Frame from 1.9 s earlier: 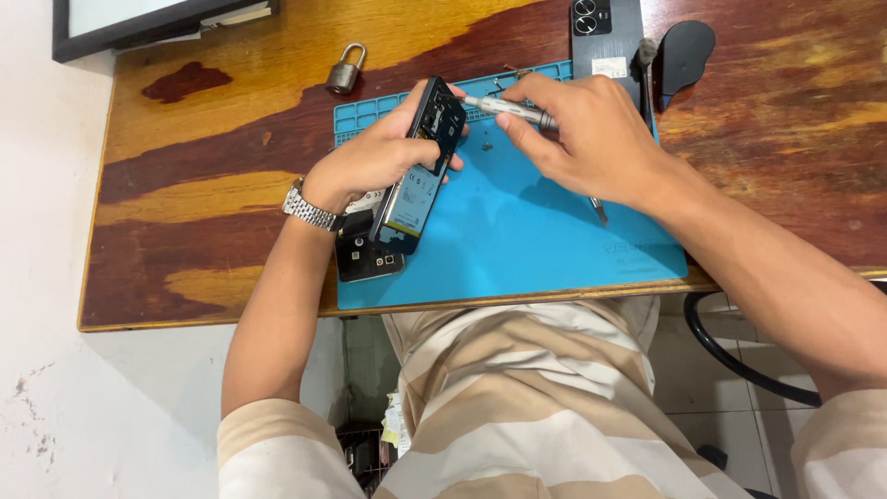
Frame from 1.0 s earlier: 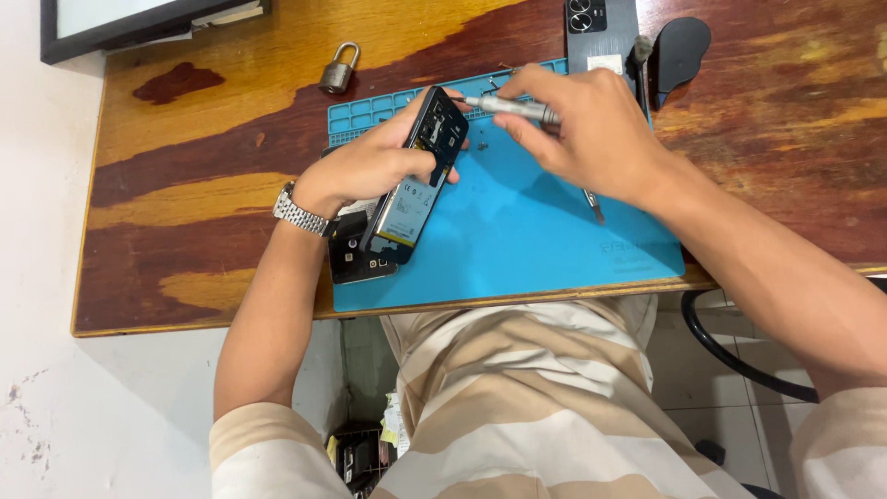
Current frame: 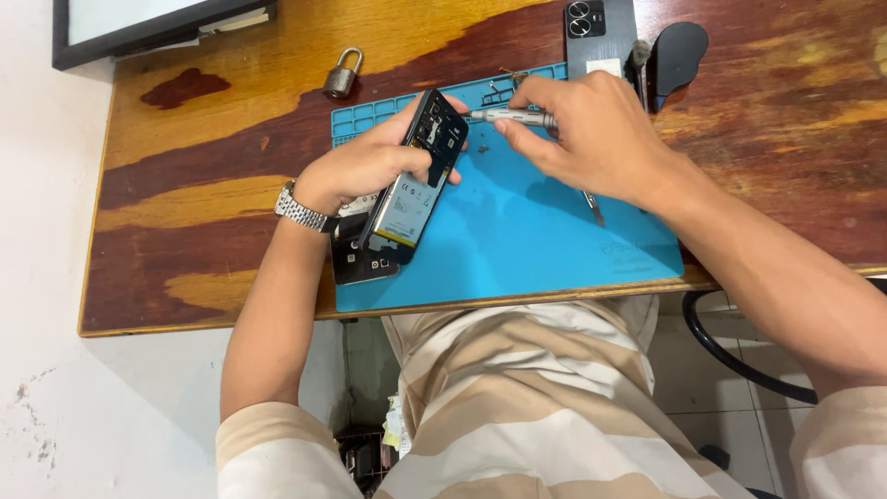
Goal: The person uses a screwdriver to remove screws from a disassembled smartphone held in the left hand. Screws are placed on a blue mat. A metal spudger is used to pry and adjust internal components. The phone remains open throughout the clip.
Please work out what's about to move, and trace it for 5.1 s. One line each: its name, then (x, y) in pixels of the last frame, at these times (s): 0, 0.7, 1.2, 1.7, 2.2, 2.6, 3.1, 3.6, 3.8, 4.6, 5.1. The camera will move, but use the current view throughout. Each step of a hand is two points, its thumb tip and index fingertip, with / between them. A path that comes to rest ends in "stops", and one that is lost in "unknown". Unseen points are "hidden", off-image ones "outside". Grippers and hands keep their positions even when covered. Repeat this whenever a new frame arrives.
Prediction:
opened black smartphone with exposed battery: (414, 176) (415, 175) (415, 177) (415, 176) (415, 176) (416, 176) (423, 180) (425, 183) (425, 183) (431, 184) (441, 191)
silver precision screwdriver: (510, 116) (509, 117) (510, 118) (508, 117) (509, 115) (517, 78) (488, 137) (488, 137) (489, 129) (501, 92) (509, 91)
left hand: (425, 170)/(466, 111) (427, 168)/(464, 112) (427, 171)/(465, 111) (429, 169)/(464, 111) (428, 167)/(463, 109) (432, 164)/(464, 113) (448, 169)/(472, 117) (453, 172)/(464, 105) (461, 175)/(478, 118) stops
right hand: (501, 127)/(518, 110) (501, 124)/(520, 111) (496, 121)/(517, 115) (504, 154)/(525, 81) (513, 135)/(516, 81) (525, 101)/(537, 93) (498, 151)/(462, 100) (495, 151)/(471, 108) (496, 144)/(473, 104) (474, 117)/(480, 121) (480, 115)/(479, 125)

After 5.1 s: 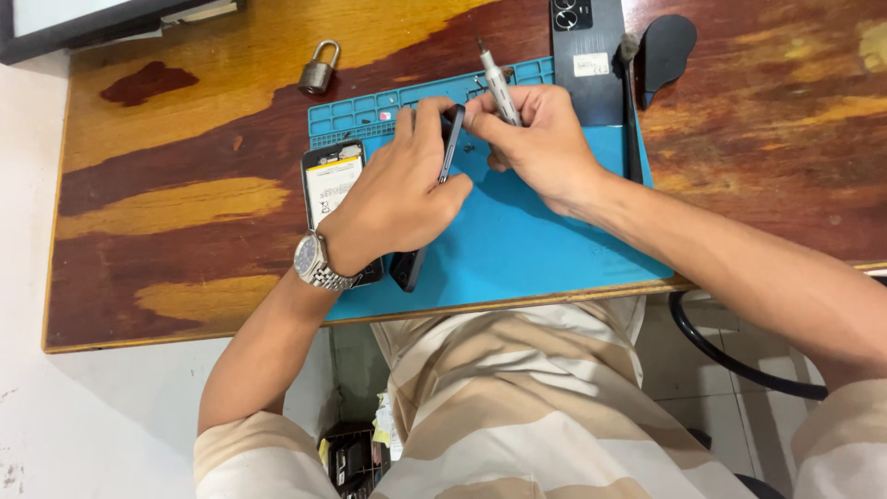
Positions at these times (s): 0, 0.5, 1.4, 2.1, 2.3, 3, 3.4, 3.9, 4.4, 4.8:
opened black smartphone with exposed battery: (430, 195) (432, 201) (404, 182) (431, 203) (411, 185) (390, 165) stops
silver precision screwdriver: (499, 90) (502, 88) (484, 111) (496, 99) (486, 120) (478, 127) (488, 97) (476, 136) (484, 133) (496, 131)
left hand: (457, 178)/(447, 107) (461, 185)/(457, 111) (423, 164)/(455, 113) (462, 183)/(462, 105) (431, 172)/(446, 112) (405, 143)/(440, 91) (401, 161)/(442, 90) stops
right hand: (468, 116)/(468, 126) (480, 118)/(479, 125) (463, 120)/(466, 111) (474, 129)/(477, 131) (480, 147)/(484, 134) (477, 146)/(488, 124) (501, 104)/(507, 106) (475, 150)/(487, 140) (478, 149)/(492, 132) (490, 144)/(500, 130)

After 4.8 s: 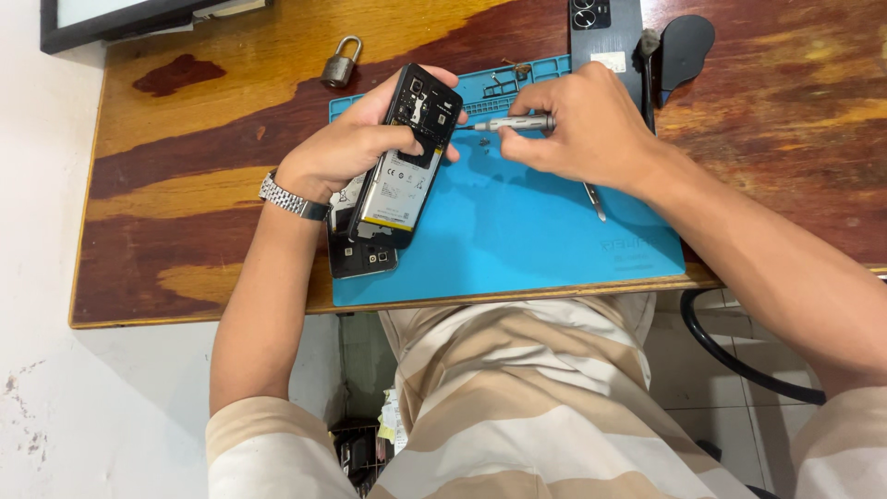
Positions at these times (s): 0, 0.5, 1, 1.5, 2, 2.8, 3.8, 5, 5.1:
silver precision screwdriver: (513, 123) (509, 123) (497, 130) (493, 135) (499, 133) (566, 97) (564, 100) (548, 94) (548, 94)
thin metal spudger: (593, 198) (593, 198) (593, 198) (593, 198) (593, 198) (593, 198) (593, 198) (488, 202) (504, 199)
left hand: (413, 151)/(456, 83) (418, 149)/(459, 84) (417, 153)/(461, 85) (417, 148)/(459, 84) (426, 160)/(458, 86) (425, 157)/(465, 98) stops
right hand: (506, 136)/(516, 123) (499, 135)/(513, 127) (486, 144)/(501, 131) (484, 154)/(500, 138) (487, 158)/(488, 135) (540, 139)/(592, 130) (568, 158)/(593, 145) (523, 245)/(493, 215) (514, 226)/(513, 198)

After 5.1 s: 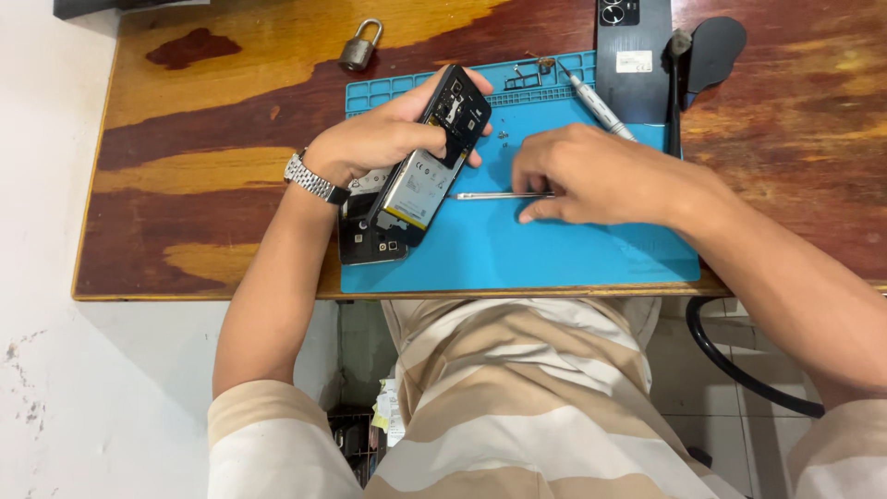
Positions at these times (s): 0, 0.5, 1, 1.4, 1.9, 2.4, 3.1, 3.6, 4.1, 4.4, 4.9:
opened black smartphone with exposed battery: (431, 155) (429, 156) (433, 158) (433, 157) (433, 157) (433, 157) (431, 160) (442, 171) (439, 166) (439, 166) (445, 171)
thin metal spudger: (527, 195) (543, 168) (542, 148) (540, 150) (538, 153) (536, 155) (532, 156) (547, 80) (541, 77) (479, 152) (477, 182)
left hand: (441, 146)/(489, 89) (444, 146)/(490, 89) (449, 154)/(498, 81) (448, 155)/(497, 84) (449, 153)/(496, 84) (447, 154)/(493, 84) (451, 153)/(494, 87) (476, 162)/(510, 98) (463, 157)/(502, 100) (466, 153)/(499, 99) (467, 168)/(509, 105)
right hand: (530, 224)/(529, 195) (544, 188)/(547, 170) (522, 155)/(524, 143) (521, 157)/(524, 149) (520, 159)/(525, 154) (520, 164)/(523, 156) (526, 163)/(516, 154) (514, 108)/(519, 100) (520, 96)/(513, 106) (482, 170)/(478, 144) (481, 174)/(495, 149)

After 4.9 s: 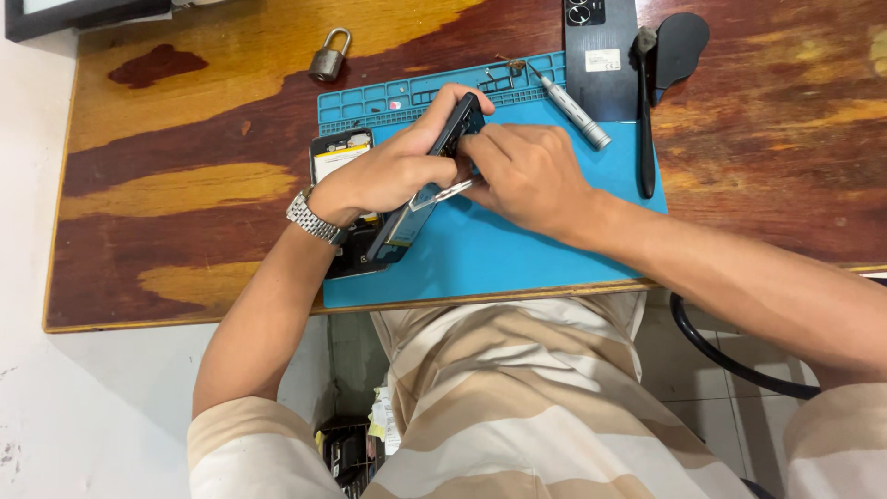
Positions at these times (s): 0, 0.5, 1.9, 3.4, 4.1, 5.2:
opened black smartphone with exposed battery: (424, 179) (417, 168) (407, 155) stops
thin metal spudger: (456, 189) (495, 118) (488, 123) (499, 128) stops
left hand: (446, 175)/(484, 110) (436, 162)/(469, 99) (422, 142)/(456, 84) stops
right hand: (460, 180)/(472, 154) (487, 126)/(479, 106) (497, 154)/(500, 134) (484, 141)/(464, 120) stops

